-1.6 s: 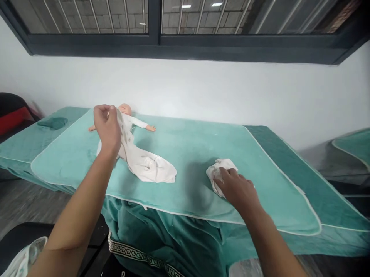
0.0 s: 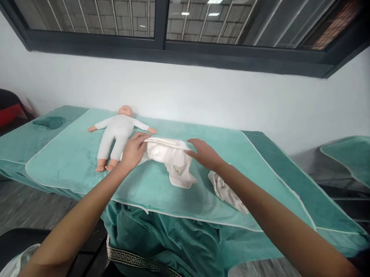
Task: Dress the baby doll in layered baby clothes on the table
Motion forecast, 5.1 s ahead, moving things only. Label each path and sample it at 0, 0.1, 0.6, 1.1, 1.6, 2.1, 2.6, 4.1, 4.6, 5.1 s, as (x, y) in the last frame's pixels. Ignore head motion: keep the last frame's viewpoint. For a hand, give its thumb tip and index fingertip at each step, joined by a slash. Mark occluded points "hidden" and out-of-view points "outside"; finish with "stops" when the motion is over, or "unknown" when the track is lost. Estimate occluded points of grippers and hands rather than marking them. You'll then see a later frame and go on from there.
white patterned baby shirt: (169, 155) (164, 162) (167, 165) (165, 161) (165, 152) (166, 164) (169, 155) stops
crumpled white baby pants: (227, 190) (227, 190) (233, 188) (235, 186) (234, 180) stops
left hand: (145, 142)/(153, 138) (145, 141)/(152, 138) (154, 143)/(156, 141) (150, 135)/(152, 139) (149, 132)/(149, 126) (161, 151)/(164, 144) (140, 139)/(142, 135) (158, 143)/(157, 139) (159, 148)/(161, 147) (156, 151)/(158, 149)
right hand: (189, 150)/(188, 142) (200, 169)/(203, 154) (227, 174)/(228, 169) (222, 174)/(227, 163) (180, 146)/(175, 143) (175, 144)/(168, 142) (200, 146)/(195, 144) (178, 146)/(175, 143) unknown

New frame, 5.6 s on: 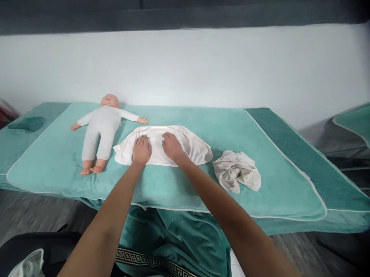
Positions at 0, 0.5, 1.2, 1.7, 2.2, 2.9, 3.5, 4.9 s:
left hand: (148, 143)/(150, 137) (153, 138)/(151, 132) (150, 130)/(148, 127) (150, 132)/(149, 126) (151, 133)/(149, 129) (154, 134)/(156, 130) (152, 136)/(154, 134) (147, 146)/(145, 145)
right hand: (165, 140)/(161, 136) (168, 133)/(171, 127) (170, 132)/(175, 123) (169, 130)/(175, 123) (169, 130)/(174, 124) (166, 133)/(165, 128) (168, 136)/(166, 132) (209, 128)/(210, 129)

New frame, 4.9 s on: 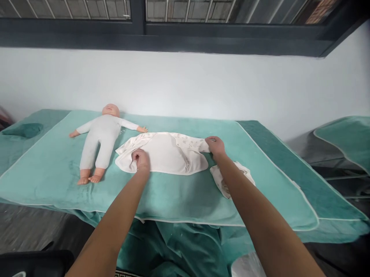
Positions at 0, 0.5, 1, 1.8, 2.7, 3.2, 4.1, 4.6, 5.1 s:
white patterned baby shirt: (164, 153) (166, 154) (167, 155) (162, 155) (171, 155) stops
left hand: (147, 155)/(145, 154) (146, 155)/(145, 156) (149, 157)/(146, 154) (132, 155)/(128, 150) (151, 166)/(155, 161) (128, 155)/(131, 152) (129, 150)/(132, 146) (141, 158)/(144, 153) (146, 173)/(148, 169)
right hand: (206, 139)/(207, 139) (197, 141)/(199, 134) (190, 139)/(190, 133) (157, 137)/(157, 137) (150, 142)/(152, 137) (153, 149)/(142, 147) (159, 144)/(158, 139) (159, 143)/(161, 141) (158, 142)/(159, 144)

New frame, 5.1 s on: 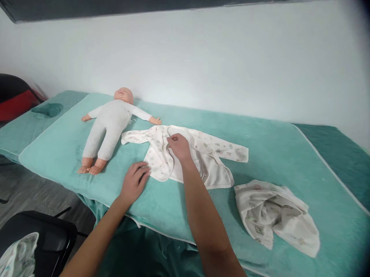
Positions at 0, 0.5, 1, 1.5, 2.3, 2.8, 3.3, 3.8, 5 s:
baby doll: (113, 118) (113, 118) (113, 118) (113, 118) (113, 118) (113, 118) (113, 118) (113, 118) (162, 138)
white patterned baby shirt: (182, 156) (181, 156) (181, 156) (179, 156) (179, 153) (177, 152) (172, 153) stops
left hand: (147, 174)/(151, 170) (149, 175)/(151, 173) (152, 178)/(153, 167) (128, 160)/(127, 159) (138, 167)/(143, 162) (139, 169)/(144, 166) (138, 170)/(145, 170) (90, 140)/(89, 132) (149, 145)/(153, 139)
right hand: (169, 138)/(170, 140) (174, 131)/(176, 134) (171, 130)/(173, 133) (163, 137)/(159, 134) (144, 142)/(143, 135) (159, 132)/(160, 128) (166, 133)/(164, 129) (151, 116)/(149, 115) (170, 110)/(173, 118)

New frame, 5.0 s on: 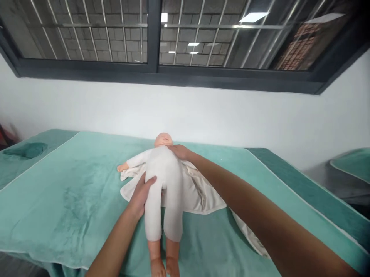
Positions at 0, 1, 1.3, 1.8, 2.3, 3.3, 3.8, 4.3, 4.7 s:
baby doll: (163, 169) (175, 174) (183, 175) (181, 176) (179, 176) (179, 167) (171, 175) stops
white patterned baby shirt: (188, 189) (188, 189) (159, 185) (157, 185) (159, 184) (202, 188) (206, 187) (207, 191) (189, 180)
right hand: (166, 145)/(168, 151) (142, 165)/(145, 163) (151, 158)/(155, 159) (153, 162)/(155, 162) (164, 155)/(163, 153) (190, 163)/(194, 153) (183, 166)/(184, 158) unknown

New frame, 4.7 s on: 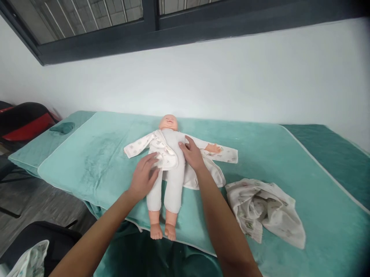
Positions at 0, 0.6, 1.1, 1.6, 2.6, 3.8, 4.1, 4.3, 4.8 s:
baby doll: (169, 152) (166, 154) (166, 152) (166, 152) (166, 152) (156, 154) (162, 156) stops
white patterned baby shirt: (171, 156) (163, 156) (163, 152) (163, 149) (176, 156) (182, 161) (179, 159) (170, 156) (166, 156)
left hand: (159, 172)/(162, 165) (150, 174)/(150, 180) (143, 163)/(141, 158) (126, 149)/(128, 140) (166, 174)/(174, 173) (179, 141)/(185, 139) (187, 139)/(192, 137) (175, 130)/(178, 129) (174, 139)/(167, 142)
right hand: (181, 143)/(184, 137) (159, 138)/(163, 136) (166, 134)/(166, 136) (171, 134)/(169, 129) (203, 151)/(203, 151) (220, 141)/(207, 139) (191, 155)/(191, 137) (186, 161)/(181, 143) (175, 159)/(174, 159)

